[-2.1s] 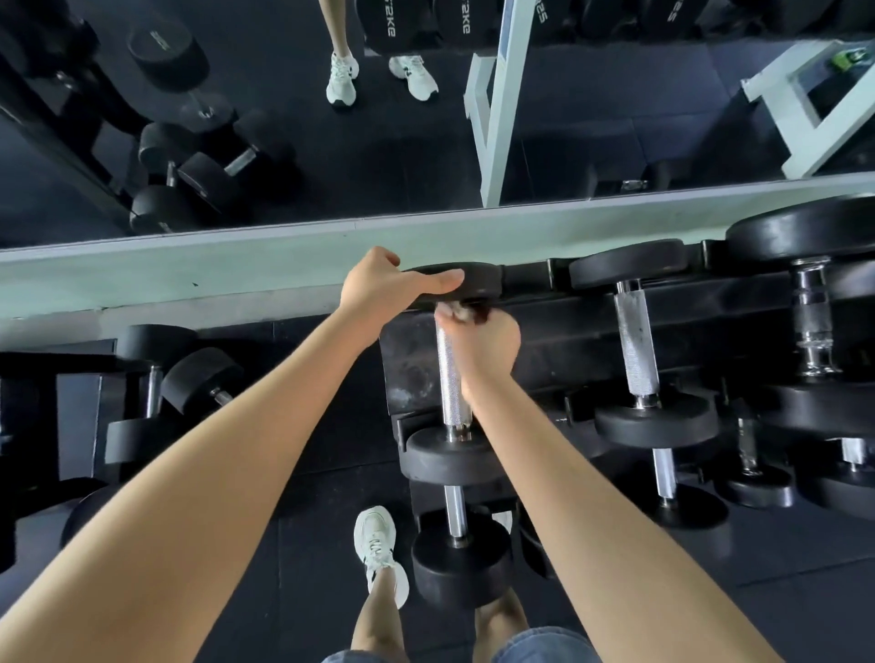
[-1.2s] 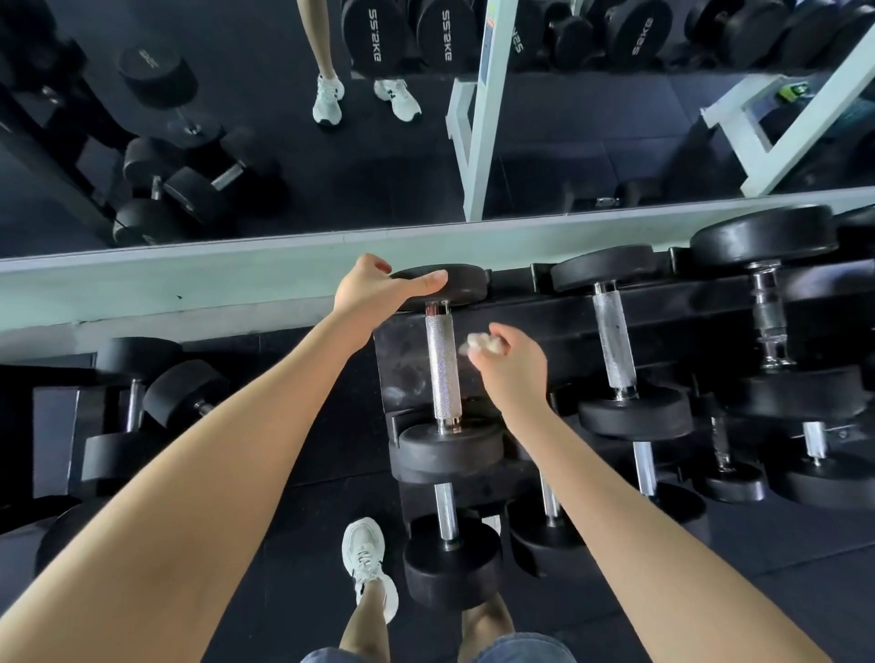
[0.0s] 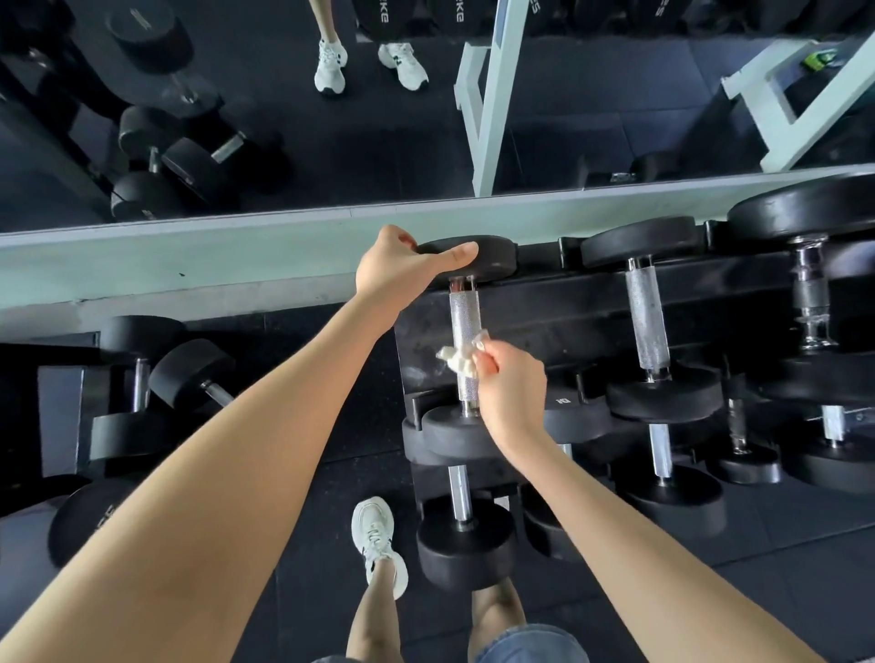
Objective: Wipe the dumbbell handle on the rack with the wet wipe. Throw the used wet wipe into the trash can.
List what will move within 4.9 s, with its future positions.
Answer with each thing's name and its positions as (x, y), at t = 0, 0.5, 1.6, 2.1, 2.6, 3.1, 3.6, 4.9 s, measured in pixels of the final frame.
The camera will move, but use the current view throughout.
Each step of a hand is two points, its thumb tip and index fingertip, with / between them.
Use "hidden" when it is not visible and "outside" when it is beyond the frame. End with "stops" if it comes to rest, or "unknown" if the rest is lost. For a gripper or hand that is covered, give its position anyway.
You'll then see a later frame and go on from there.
crumpled white wet wipe: (461, 358) (456, 372) (457, 380) (457, 309) (465, 372) (466, 342) (479, 389) outside
left hand: (472, 239)/(417, 242) (474, 239)/(420, 244) (473, 238)/(419, 246) (471, 237)/(419, 243) (469, 237)/(419, 245) (404, 245)/(405, 237) (370, 254)/(379, 241) outside
right hand: (485, 348)/(472, 369) (472, 378)/(488, 394) (480, 361)/(477, 381) (466, 294)/(463, 307) (485, 349)/(468, 366) (481, 330)/(470, 331) (485, 400)/(464, 410) outside

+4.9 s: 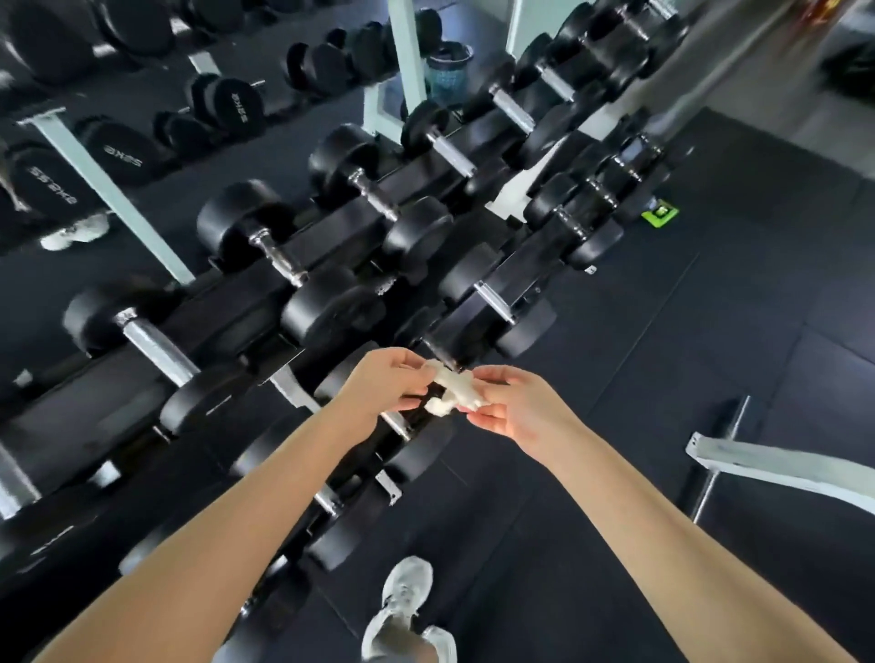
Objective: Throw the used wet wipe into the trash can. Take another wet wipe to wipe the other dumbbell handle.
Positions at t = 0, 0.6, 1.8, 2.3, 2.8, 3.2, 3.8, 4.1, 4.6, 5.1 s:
crumpled white wet wipe: (453, 388) (681, 261) (812, 124) (728, 141) (651, 174) (637, 175) stops
left hand: (437, 373)/(433, 374) (722, 206)/(728, 193) (854, 64)/(854, 60) (753, 83)/(753, 81) (687, 122)/(688, 119) (682, 167)/(682, 164) (664, 210)/(660, 210) (663, 215)/(655, 213) stops
right hand: (466, 387)/(467, 377) (750, 203)/(744, 208) outside (772, 92)/(773, 94) (685, 131)/(680, 136) (695, 169)/(695, 172) (660, 207)/(661, 212) (661, 211)/(662, 214) (658, 213)/(662, 216) (674, 204)/(677, 201)

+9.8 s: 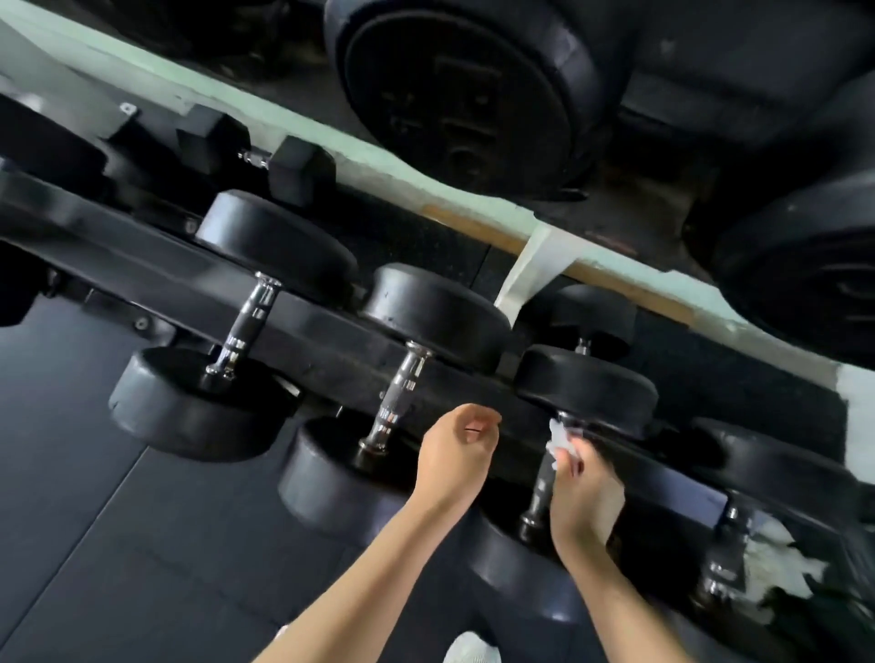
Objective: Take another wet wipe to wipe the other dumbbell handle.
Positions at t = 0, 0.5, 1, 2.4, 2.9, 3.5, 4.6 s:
white wet wipe: (562, 440) (552, 465) (564, 451) (550, 470) (559, 458) (555, 455) (557, 430)
left hand: (488, 422)/(502, 417) (570, 365)/(530, 355) (577, 378)/(532, 354) (576, 379)/(527, 350) stops
right hand: (568, 446)/(563, 439) (554, 466)/(553, 489) (559, 442)/(559, 463) (559, 466)/(569, 463) (566, 462)/(560, 474) (571, 454)/(568, 459) (573, 458)/(550, 450)

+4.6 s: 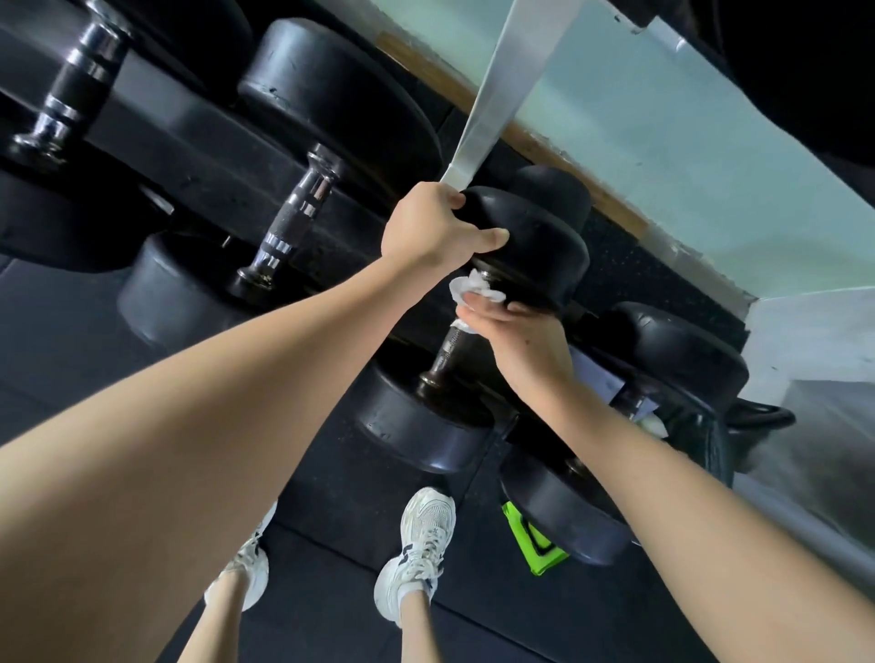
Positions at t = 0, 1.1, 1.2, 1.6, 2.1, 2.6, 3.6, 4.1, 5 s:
white wet wipe: (474, 295) (472, 320) (472, 319) (472, 329) (459, 343) (463, 331) (495, 317) (488, 335) (451, 311)
left hand: (505, 228)/(458, 192) (506, 233)/(460, 212) (508, 232)/(460, 213) (503, 238)/(459, 239) (505, 264)/(512, 220) (505, 256)/(513, 216) (546, 256)/(484, 221) (544, 261)/(476, 237) (546, 259)/(481, 204)
right hand: (485, 326)/(463, 315) (476, 310)/(480, 318) (476, 307)/(482, 320) (483, 322)/(467, 321) (457, 343)/(446, 327) (463, 319)/(447, 336) (486, 303)/(499, 289) (489, 317)/(478, 314) (509, 328)/(443, 308)

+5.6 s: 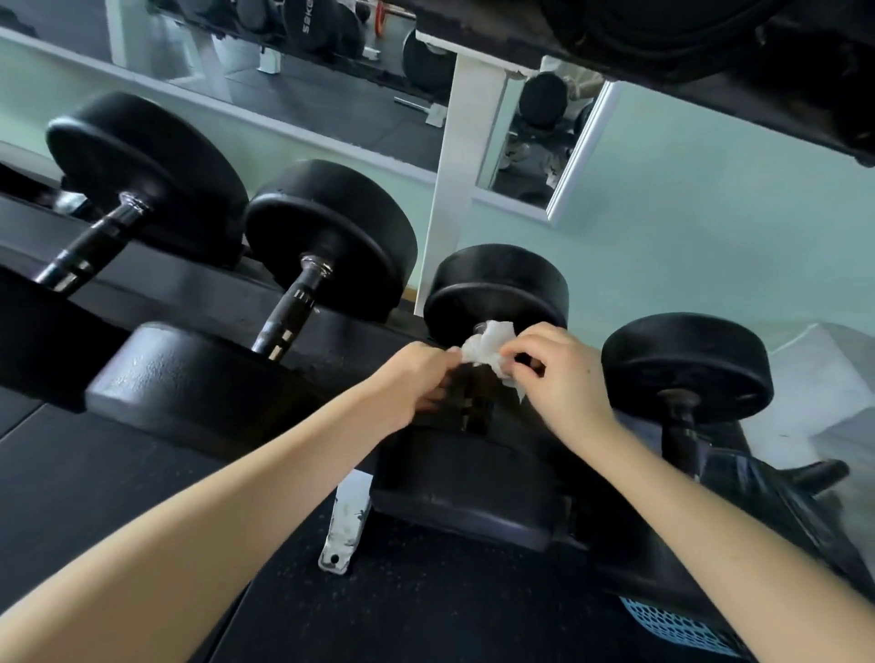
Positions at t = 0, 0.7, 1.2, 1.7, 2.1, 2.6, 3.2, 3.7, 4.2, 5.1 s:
white wet wipe: (492, 349) (488, 364) (477, 354) (482, 372) (474, 403) (478, 385) (488, 373) (505, 380) (553, 382) (698, 428)
left hand: (458, 351)/(463, 376) (498, 364)/(492, 343) (486, 345)/(481, 366) (497, 329)/(495, 365) (500, 393)/(463, 401) (503, 394)/(461, 395) (514, 389)/(471, 382) (510, 374)/(492, 376) (564, 395)/(570, 379) (725, 353)/(723, 316)
right hand: (507, 362)/(499, 358) (540, 342)/(518, 333) (494, 355)/(491, 354) (513, 381)/(515, 384) (514, 384)/(510, 387) (516, 378)/(511, 381) (533, 374)/(526, 372) (544, 364)/(537, 370) (561, 389)/(562, 358) (693, 428)/(695, 431)

